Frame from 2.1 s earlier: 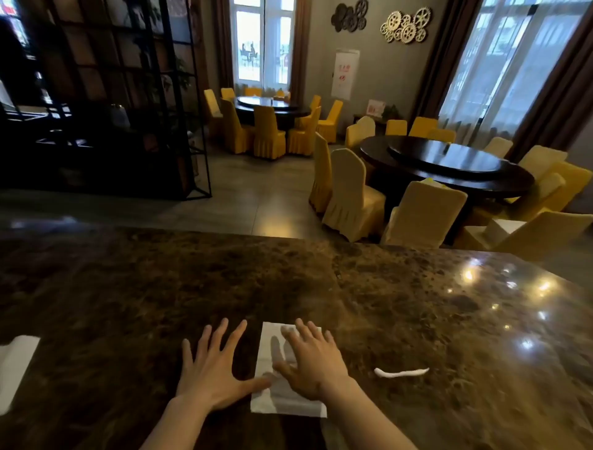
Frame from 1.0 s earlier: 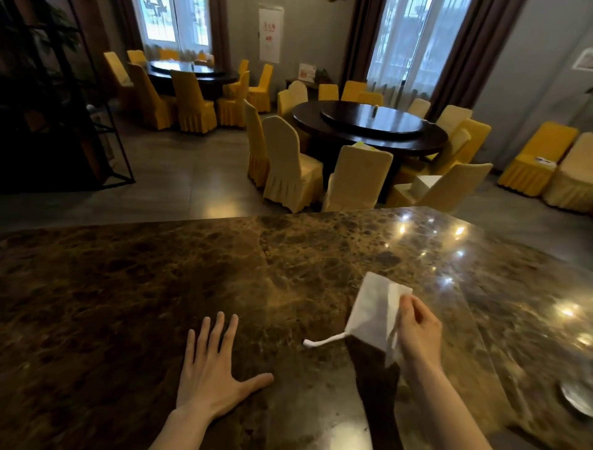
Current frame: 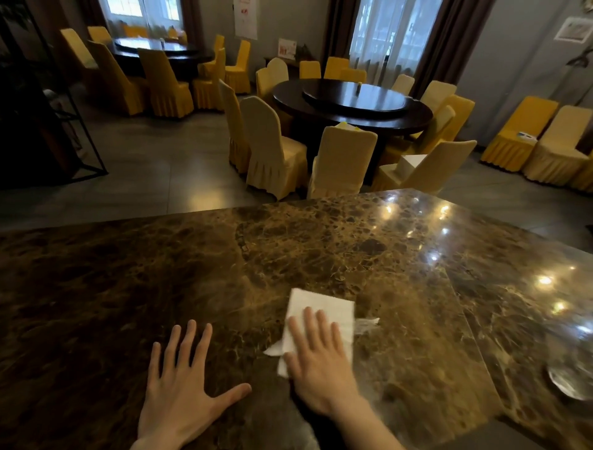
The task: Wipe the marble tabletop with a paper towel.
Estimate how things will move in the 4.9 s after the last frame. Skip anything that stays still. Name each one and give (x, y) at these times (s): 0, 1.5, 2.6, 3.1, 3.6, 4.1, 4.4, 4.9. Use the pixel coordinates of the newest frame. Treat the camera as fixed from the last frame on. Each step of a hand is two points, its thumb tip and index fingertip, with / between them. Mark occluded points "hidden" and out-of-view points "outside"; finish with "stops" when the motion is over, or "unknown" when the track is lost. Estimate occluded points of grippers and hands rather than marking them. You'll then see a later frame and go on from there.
white paper towel: (318, 329) (320, 322) (293, 345) (375, 308) (362, 314) (243, 362) (290, 347) (325, 337)
left hand: (248, 383)/(202, 321) (247, 385)/(202, 322) (247, 382)/(202, 321) (247, 382)/(201, 320) (240, 397)/(199, 325) (218, 404)/(179, 337) stops
right hand: (287, 349)/(293, 314) (281, 345)/(292, 312) (293, 353)/(295, 357) (367, 320)/(360, 317) (352, 334)/(346, 334) (243, 399)/(227, 384) (282, 370)/(276, 366) (317, 363)/(318, 364)

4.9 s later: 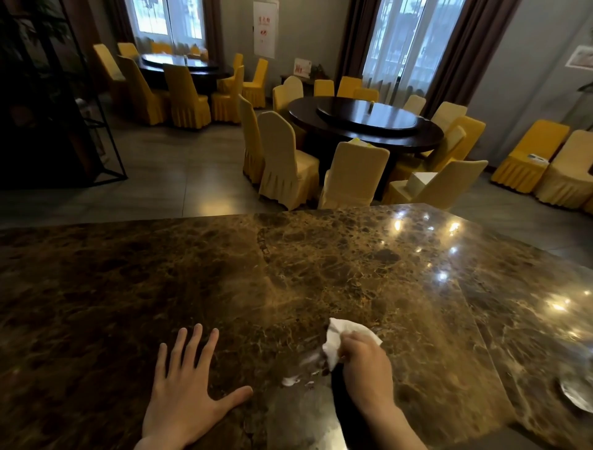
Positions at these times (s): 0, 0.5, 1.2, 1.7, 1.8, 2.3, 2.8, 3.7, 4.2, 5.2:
white paper towel: (345, 336) (366, 321) (343, 329) (378, 318) (354, 323) (333, 339) (338, 341) (398, 332) (370, 336) (378, 336)
right hand: (336, 360)/(337, 361) (379, 328)/(373, 319) (335, 342)/(332, 348) (384, 329)/(379, 328) (352, 334)/(349, 334) (330, 364)/(330, 365) (336, 366)/(334, 361) (399, 348)/(395, 352) (371, 341)/(366, 344) (379, 342)/(374, 344)

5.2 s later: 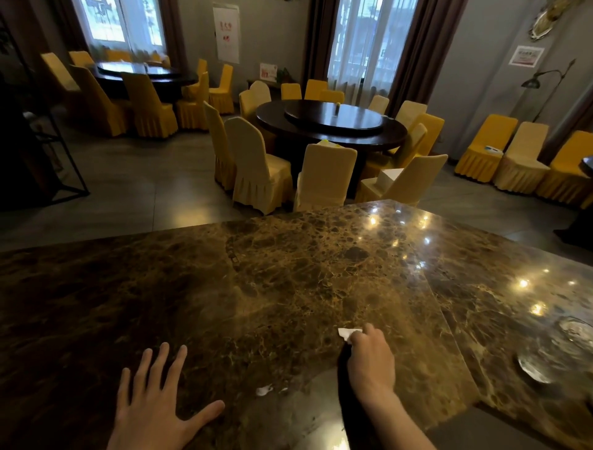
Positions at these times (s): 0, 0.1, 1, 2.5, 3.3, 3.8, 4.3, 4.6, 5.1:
white paper towel: (349, 334) (318, 345) (244, 389) (259, 373) (363, 318) (315, 316) (310, 336) (335, 335) (365, 334)
right hand: (351, 340)/(346, 342) (321, 352)/(317, 355) (242, 406)/(244, 406) (271, 404)/(258, 396) (365, 318)/(362, 315) (321, 326)/(313, 324) (312, 350)/(312, 357) (339, 344)/(332, 339) (370, 350)/(363, 346)

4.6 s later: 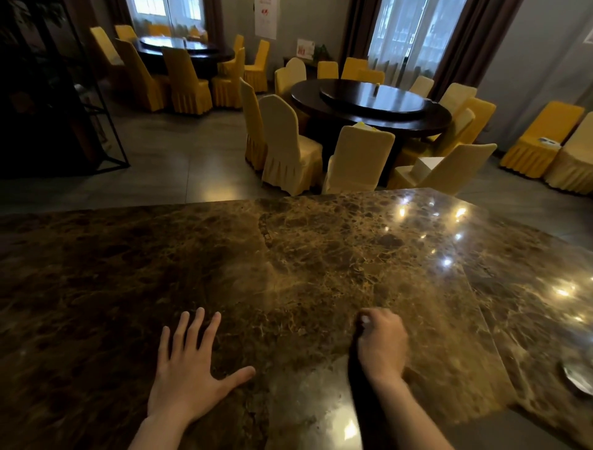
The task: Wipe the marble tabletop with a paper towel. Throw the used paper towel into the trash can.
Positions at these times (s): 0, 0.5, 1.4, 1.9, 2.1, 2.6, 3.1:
white paper towel: (364, 319) (396, 322) (442, 325) (286, 350) (320, 335) outside hidden
left hand: (250, 367)/(213, 308) (249, 367)/(213, 309) (251, 365)/(213, 308) (249, 372)/(214, 312) (251, 385)/(217, 319) (246, 392)/(210, 333) (246, 388)/(211, 331)
right hand: (368, 328)/(361, 322) (400, 337)/(393, 333) (447, 337)/(439, 333) (292, 362)/(280, 356) (328, 348)/(316, 340) outside outside

